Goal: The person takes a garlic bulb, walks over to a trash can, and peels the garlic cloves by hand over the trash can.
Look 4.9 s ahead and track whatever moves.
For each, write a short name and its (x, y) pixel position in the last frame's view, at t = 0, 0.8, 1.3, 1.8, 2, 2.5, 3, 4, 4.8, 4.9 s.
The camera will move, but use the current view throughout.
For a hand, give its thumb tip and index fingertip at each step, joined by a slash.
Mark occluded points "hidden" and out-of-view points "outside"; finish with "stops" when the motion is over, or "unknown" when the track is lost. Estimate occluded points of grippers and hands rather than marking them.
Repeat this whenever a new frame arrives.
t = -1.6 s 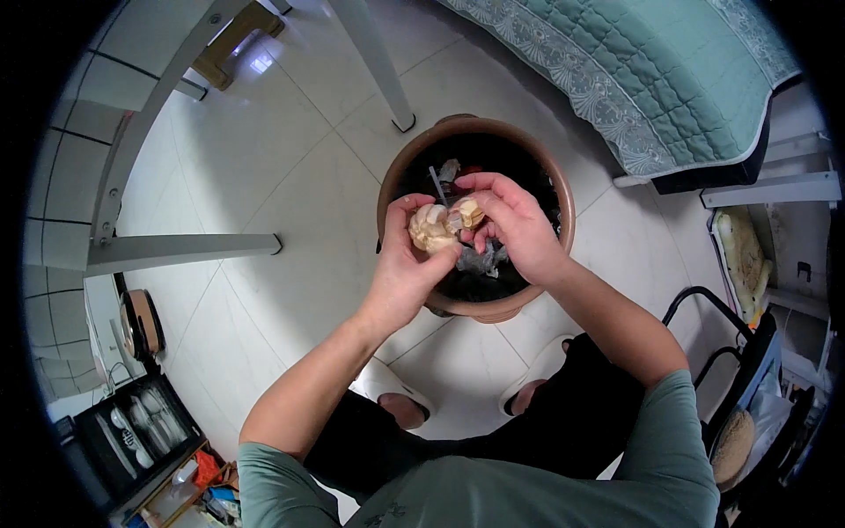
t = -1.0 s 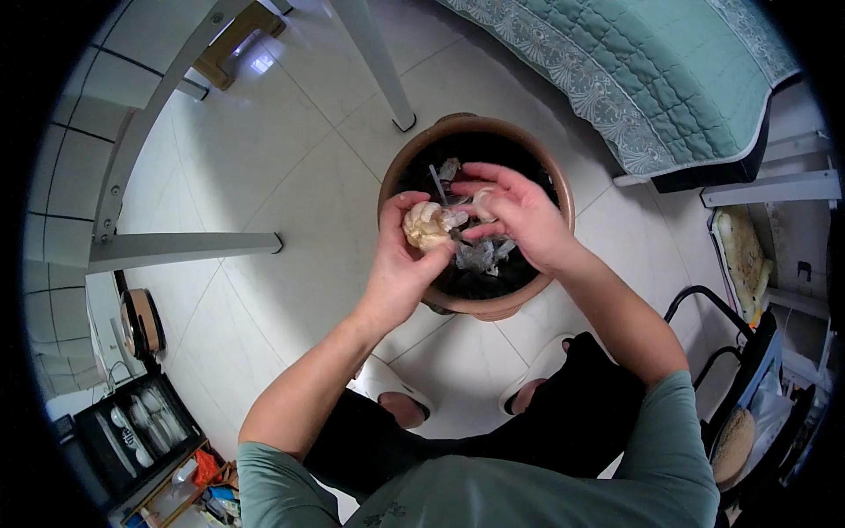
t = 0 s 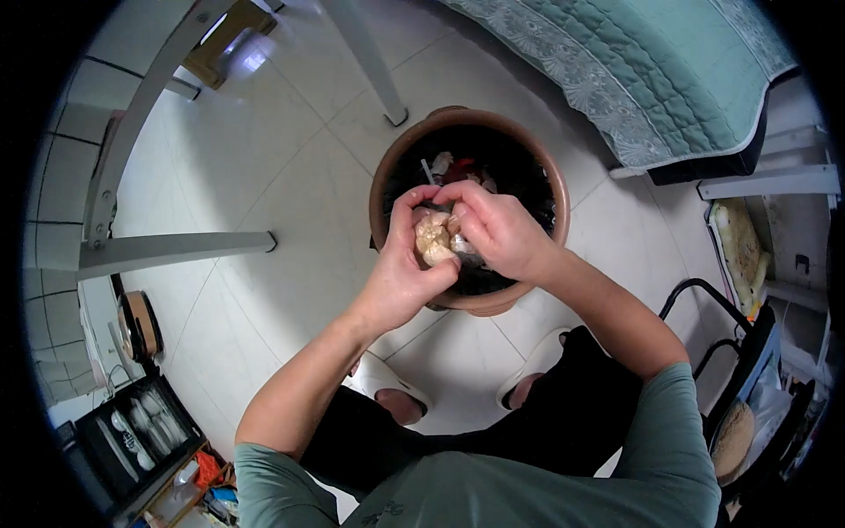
garlic bulb: (433, 238) (420, 224) (417, 224) (428, 224) (430, 228) (432, 231) (432, 230) (422, 217) stops
handful of garlic cloves: (471, 215) (464, 210) (480, 201) (499, 205) (482, 215) (471, 216) (462, 216) (482, 226) (470, 216) (468, 215)
left hand: (453, 262)/(437, 189) (438, 253)/(420, 186) (440, 246)/(419, 184) (447, 245)/(429, 186) (448, 248)/(441, 191) (446, 253)/(444, 191) (454, 249)/(444, 190) (406, 200)/(420, 186) (445, 231)/(432, 206) (444, 228)/(429, 201)
right hand: (457, 209)/(444, 196) (461, 214)/(444, 203) (470, 186)/(464, 185) (488, 176)/(478, 173) (447, 227)/(455, 213) (450, 212)/(444, 204) (460, 194)/(448, 204) (443, 235)/(454, 218) (447, 214)/(446, 215) (446, 213)/(443, 212)

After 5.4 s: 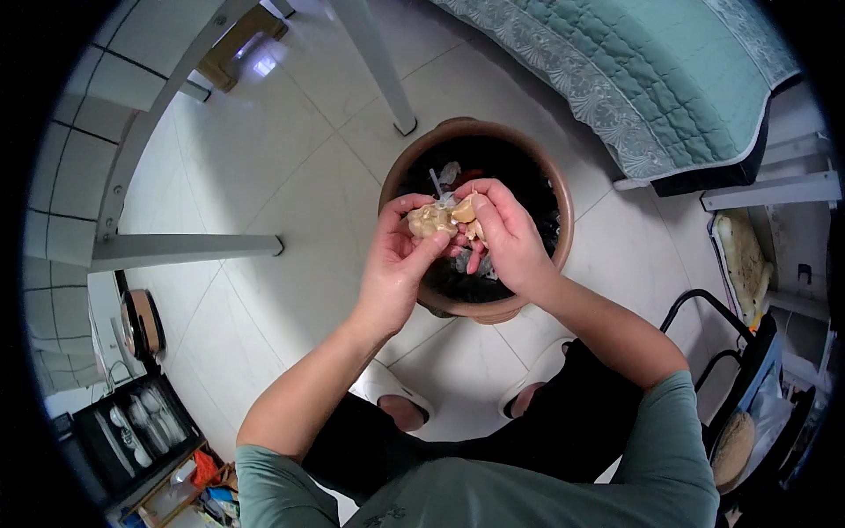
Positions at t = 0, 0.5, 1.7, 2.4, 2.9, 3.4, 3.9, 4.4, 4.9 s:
garlic bulb: (428, 222) (433, 224) (430, 219) (444, 232) (435, 223) (396, 198) hidden hidden hidden
handful of garlic cloves: (469, 218) (487, 222) (497, 220) (500, 221) (488, 227) (495, 219) (488, 228) (493, 237) (502, 222)
left hand: (444, 232)/(432, 200) (444, 233)/(435, 205) (433, 224)/(433, 198) (429, 222)/(446, 213) (425, 218)/(435, 199) (414, 209)/(392, 165) unknown
right hand: (477, 197)/(461, 200) (484, 196)/(466, 194) (462, 214)/(461, 224) (464, 217)/(449, 215) (485, 192)/(466, 187) (482, 189)/(474, 187) (472, 204)/(465, 201) (476, 210)/(469, 208) (504, 177)/(487, 192)

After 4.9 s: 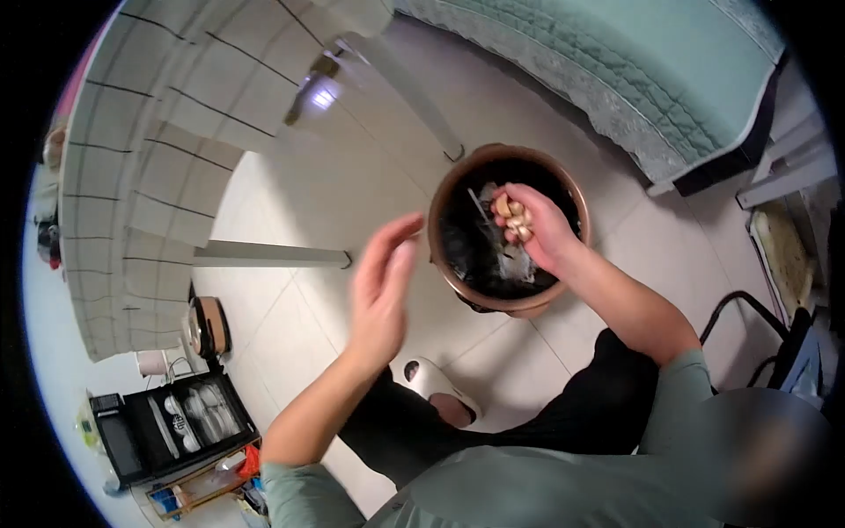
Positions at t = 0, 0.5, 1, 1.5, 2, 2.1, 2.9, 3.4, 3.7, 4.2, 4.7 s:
handful of garlic cloves: (515, 219) (493, 230) (493, 242) (495, 243) (494, 235) (491, 233) (495, 226) (486, 229) stops
left hand: (403, 248)/(415, 218) (469, 209)/(489, 194) (469, 218)/(490, 212) (471, 218)/(498, 211) (479, 209)/(499, 209) (486, 208)/(500, 207) (507, 219)/(508, 205) (497, 225)/(493, 213) (502, 224)/(494, 209) (493, 222)/(489, 207) (493, 222)/(491, 201)
right hand: (512, 184)/(501, 197) (520, 189)/(483, 186) (509, 214)/(501, 190) (495, 233)/(491, 220) (504, 218)/(499, 209) (508, 216)/(501, 206) (526, 200)/(525, 198) (514, 217)/(519, 215) (505, 224)/(511, 221) (519, 214)/(523, 215) (510, 213)/(505, 213)

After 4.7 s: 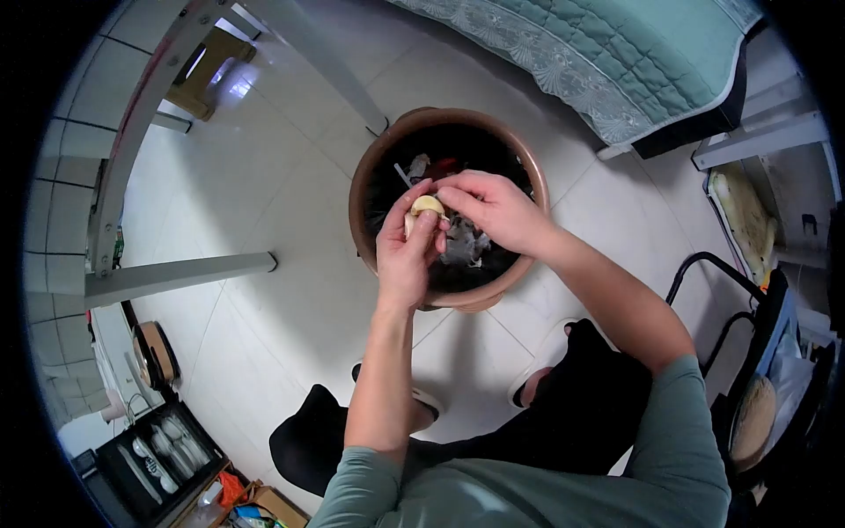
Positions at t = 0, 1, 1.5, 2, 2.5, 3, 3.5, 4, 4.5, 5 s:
handful of garlic cloves: (421, 214) (427, 222) (422, 224) (420, 222) (431, 218) (419, 226) (430, 232) (413, 227) (422, 232) (424, 219)
left hand: (428, 208)/(424, 181) (426, 204)/(433, 185) (425, 207)/(433, 200) (422, 208)/(428, 201) (439, 207)/(430, 179) (397, 203)/(415, 177) (406, 204)/(438, 189) (387, 209)/(414, 191) (381, 214)/(420, 198) (440, 208)/(435, 186)
right hand: (450, 195)/(443, 195) (446, 209)/(443, 198) (447, 209)/(441, 207) (447, 207)/(445, 206) (453, 202)/(453, 199) (474, 188)/(472, 185) (446, 209)/(435, 198) (426, 258)/(431, 236) (431, 229)/(437, 221) (449, 198)/(440, 210)

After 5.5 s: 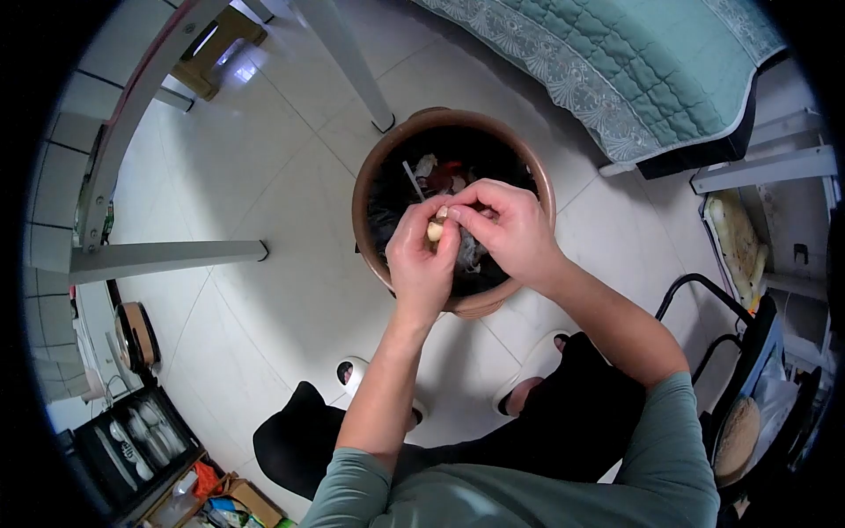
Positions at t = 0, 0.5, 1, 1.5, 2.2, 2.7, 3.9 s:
handful of garlic cloves: (436, 227) (444, 227) (445, 225) (413, 214) (435, 221) (434, 226) (425, 217)
left hand: (454, 218)/(448, 202) (454, 219)/(452, 199) (456, 218)/(456, 199) (425, 207)/(417, 178) (453, 216)/(446, 198) (448, 223)/(437, 208) (437, 211)/(434, 189)
right hand: (458, 211)/(455, 205) (465, 213)/(465, 213) (467, 207)/(466, 209) (479, 204)/(473, 203) (455, 207)/(461, 200) (452, 215)/(451, 213) (449, 209)/(440, 209)

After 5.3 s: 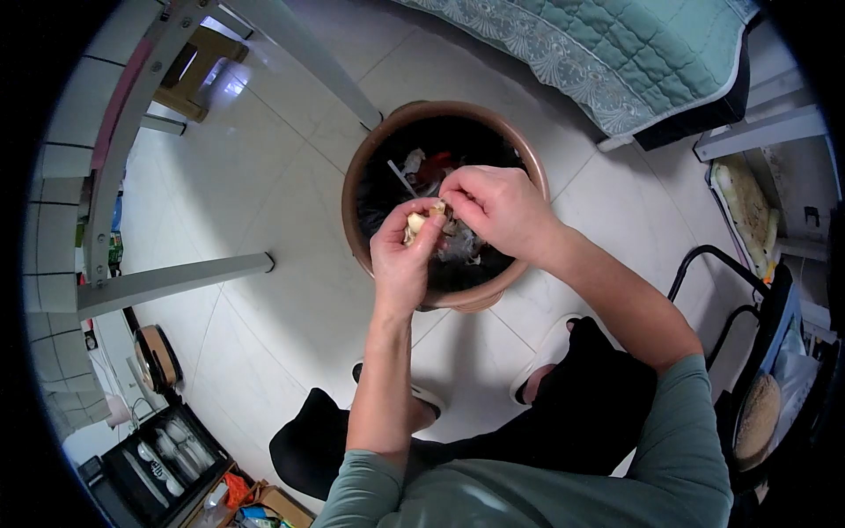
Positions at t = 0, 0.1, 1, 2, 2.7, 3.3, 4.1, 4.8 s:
handful of garlic cloves: (420, 222) (419, 220) (407, 210) (428, 223) (417, 234) (407, 227) (426, 224) (418, 228)
left hand: (441, 216)/(439, 205) (438, 215)/(439, 203) (405, 204)/(406, 188) (417, 204)/(431, 194) (387, 206)/(414, 195) (379, 207)/(398, 189) (442, 214)/(429, 186) (435, 211)/(427, 190)
right hand: (450, 194)/(453, 192) (448, 197)/(452, 195) (451, 192)/(455, 184) (442, 214)/(442, 214) (469, 188)/(473, 186) (419, 266)/(422, 245) (448, 185)/(435, 181) (445, 199)/(442, 193)

